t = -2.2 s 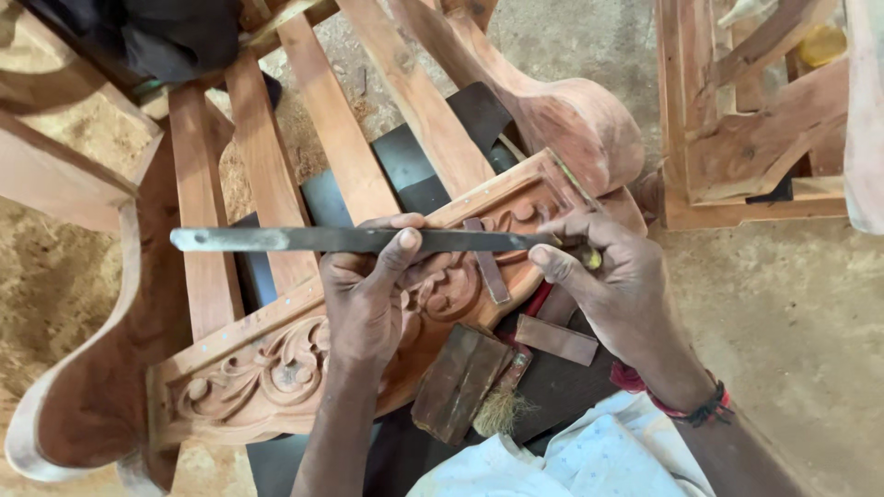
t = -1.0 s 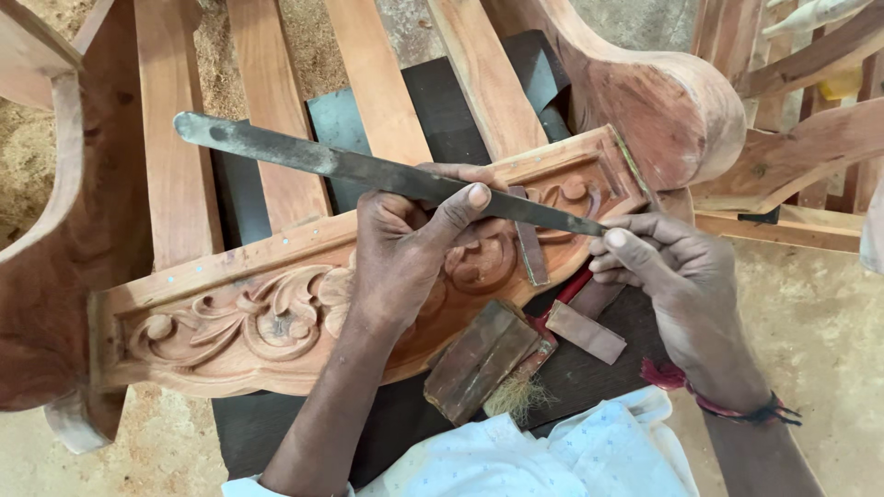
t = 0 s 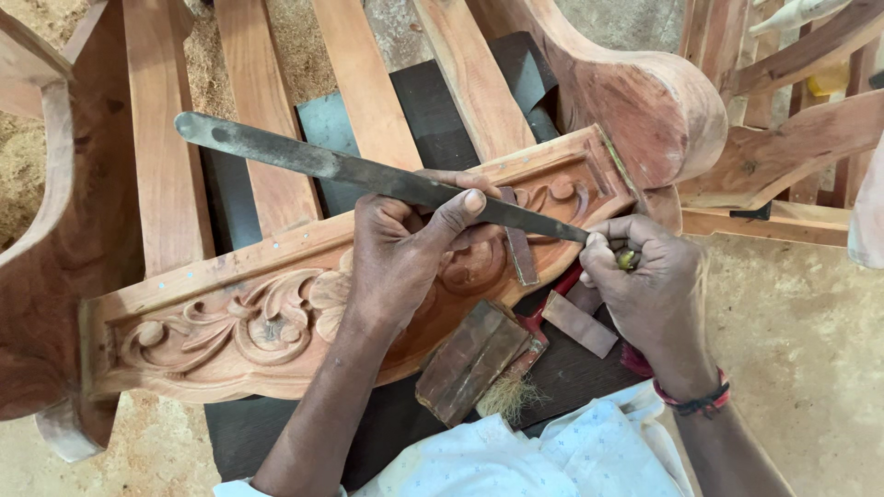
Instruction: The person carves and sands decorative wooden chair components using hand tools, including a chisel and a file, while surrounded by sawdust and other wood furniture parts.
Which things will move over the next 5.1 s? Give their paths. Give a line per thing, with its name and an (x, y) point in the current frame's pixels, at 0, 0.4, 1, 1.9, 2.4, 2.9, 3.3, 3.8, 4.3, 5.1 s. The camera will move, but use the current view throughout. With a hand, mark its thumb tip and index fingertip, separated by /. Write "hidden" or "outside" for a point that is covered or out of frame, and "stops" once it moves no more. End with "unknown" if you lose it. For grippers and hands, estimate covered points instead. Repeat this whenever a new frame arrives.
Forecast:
long flat metal file: (383, 179) (392, 177) (395, 179) (407, 117) (502, 46) (512, 35) (506, 37) (507, 36) (509, 41) (512, 51)
left hand: (476, 196)/(488, 186) (475, 191)/(484, 183) (469, 193)/(479, 188) (507, 127)/(508, 110) (546, 82)/(550, 65) (546, 67)/(541, 53) (547, 64)/(537, 46) (548, 71)/(541, 56) (548, 77)/(546, 62) (547, 89)/(549, 70)
right hand: (593, 240)/(589, 241) (617, 231)/(599, 231) (595, 252)/(591, 239) (591, 254)/(581, 250) (650, 201)/(651, 197) (608, 83)/(599, 54) (615, 87)/(604, 62) (615, 81)/(641, 50) (612, 84)/(619, 60) (625, 86)/(627, 51)

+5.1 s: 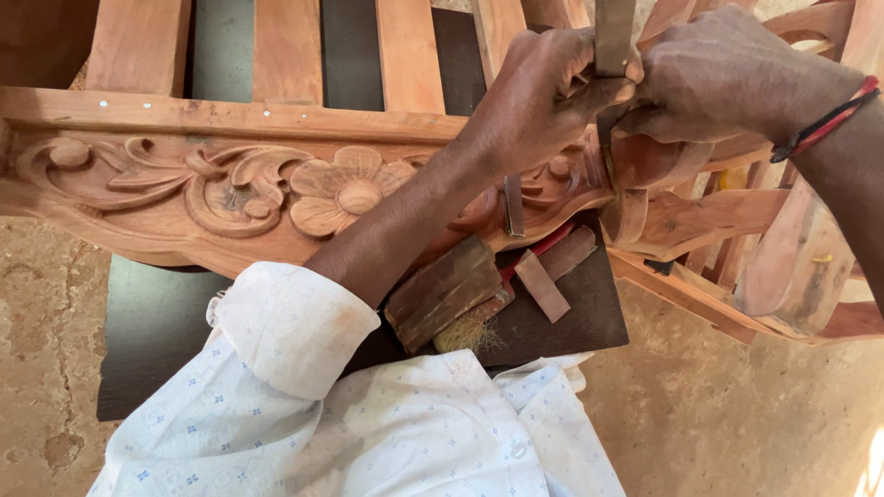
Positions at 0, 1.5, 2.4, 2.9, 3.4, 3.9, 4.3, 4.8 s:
long flat metal file: (613, 39) (614, 72) (511, 50) outside (528, 3) (523, 2) (513, 9) (516, 23)
left hand: (627, 85)/(633, 70) (629, 116)/(636, 109) (557, 83)/(558, 76) (568, 69)/(575, 56) (598, 85)/(605, 78) (593, 85)/(598, 70) (579, 85)/(581, 68) (579, 93)/(578, 80)
right hand: (642, 124)/(652, 97) (643, 169)/(643, 155) (625, 208)/(614, 204) (617, 231)/(602, 251) (563, 174)/(592, 147) (553, 124)/(597, 93) (557, 126)/(588, 103) (554, 141)/(584, 121)

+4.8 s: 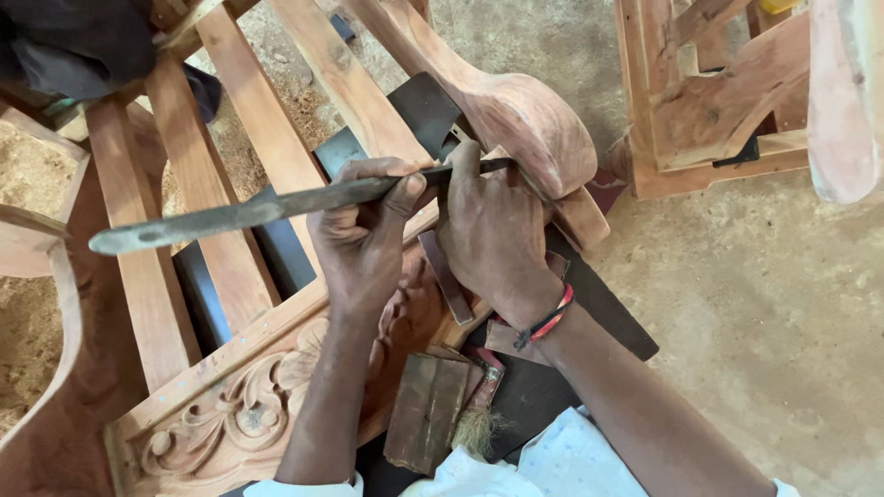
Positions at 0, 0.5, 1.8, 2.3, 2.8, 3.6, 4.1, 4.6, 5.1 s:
long flat metal file: (315, 200) (317, 216) (332, 276) (353, 265) (315, 246) (340, 234) (374, 222) (531, 162) (680, 273)
left hand: (415, 183)/(407, 174) (419, 194)/(412, 182) (411, 275)/(410, 257) (417, 264)/(419, 253) (358, 240)/(367, 223) (319, 223)/(365, 201) (379, 225)/(401, 182) (565, 214)/(573, 180) (527, 187)/(495, 157)
right hand: (459, 199)/(468, 165) (447, 212)/(478, 167) (564, 292)/(555, 263) (600, 284)/(595, 287) (591, 258)/(586, 267) (724, 165)/(716, 154) (688, 213)/(674, 202) (617, 289)/(602, 269) (687, 307)/(691, 252)

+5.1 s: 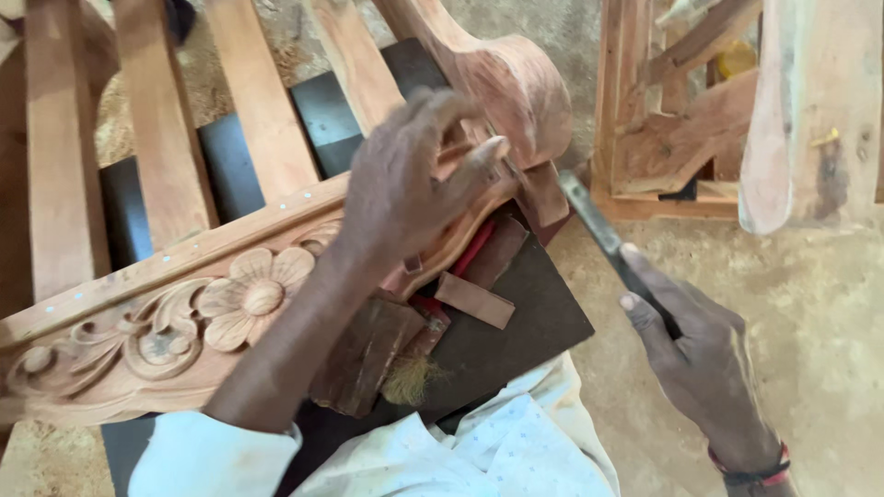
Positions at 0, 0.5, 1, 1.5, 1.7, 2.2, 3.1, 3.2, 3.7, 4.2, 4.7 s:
long flat metal file: (624, 265) (589, 279) (583, 258) (733, 242) (695, 232) (593, 260) (595, 259) (594, 257) (599, 256) (599, 261) (601, 266)
left hand: (503, 151)/(477, 117) (532, 215)/(541, 70) (518, 216)/(538, 74) (518, 214)/(535, 72) (520, 217)/(533, 69) (529, 224)/(536, 61) (531, 229)/(532, 65) (533, 229)/(533, 67) (531, 233)/(532, 71) (536, 233)/(539, 74) (539, 234)/(542, 73)
right hand: (625, 298)/(637, 246) (597, 314)/(586, 276) (592, 305)/(587, 256) (726, 274)/(738, 236) (693, 273)/(700, 234) (603, 302)/(593, 265) (609, 300)/(596, 256) (612, 307)/(598, 265) (614, 303)/(604, 263) (614, 307)/(602, 271) (621, 313)/(610, 277)

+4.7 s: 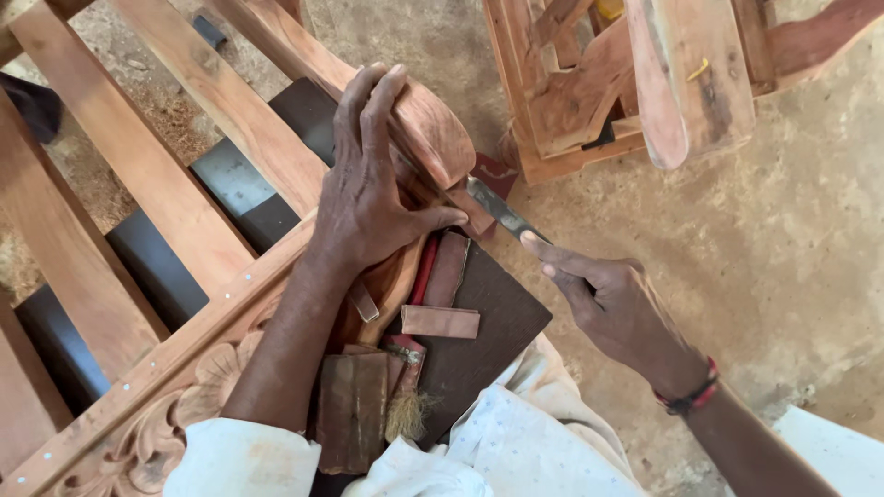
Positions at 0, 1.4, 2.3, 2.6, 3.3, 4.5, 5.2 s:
long flat metal file: (528, 236) (534, 249) (516, 227) (524, 236) (524, 234) (512, 244) (511, 246)
right hand: (559, 273)/(539, 243) (548, 269)/(525, 240) (546, 269)/(525, 235) (553, 272)/(531, 241) (557, 272)/(532, 244) (541, 280)/(515, 248) (538, 273)/(513, 241)

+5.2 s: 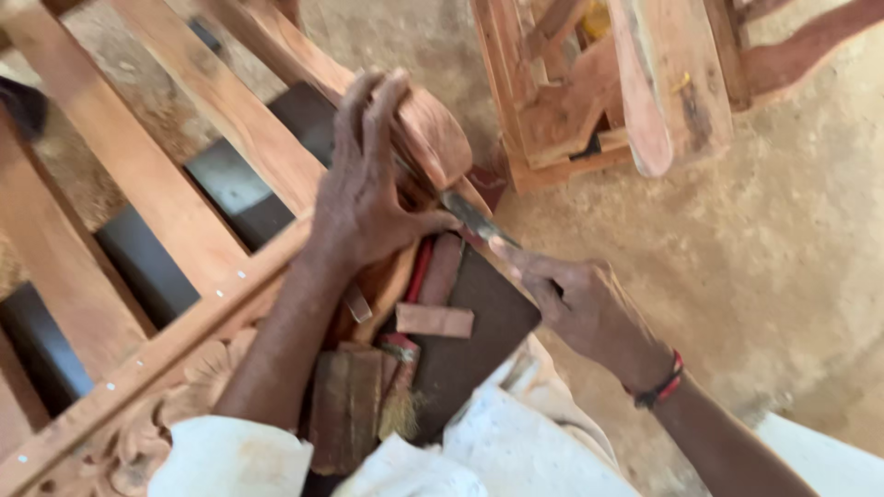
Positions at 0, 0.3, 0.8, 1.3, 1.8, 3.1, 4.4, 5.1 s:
long flat metal file: (500, 243) (499, 231) (503, 234) (507, 234) (504, 231) (509, 235) (520, 239) (519, 236)
right hand: (526, 269)/(502, 238) (529, 273)/(506, 241) (530, 271)/(511, 242) (540, 273)/(516, 243) (535, 269)/(512, 240) (532, 265)/(509, 236) (536, 267)/(510, 234) (544, 272)/(518, 239)

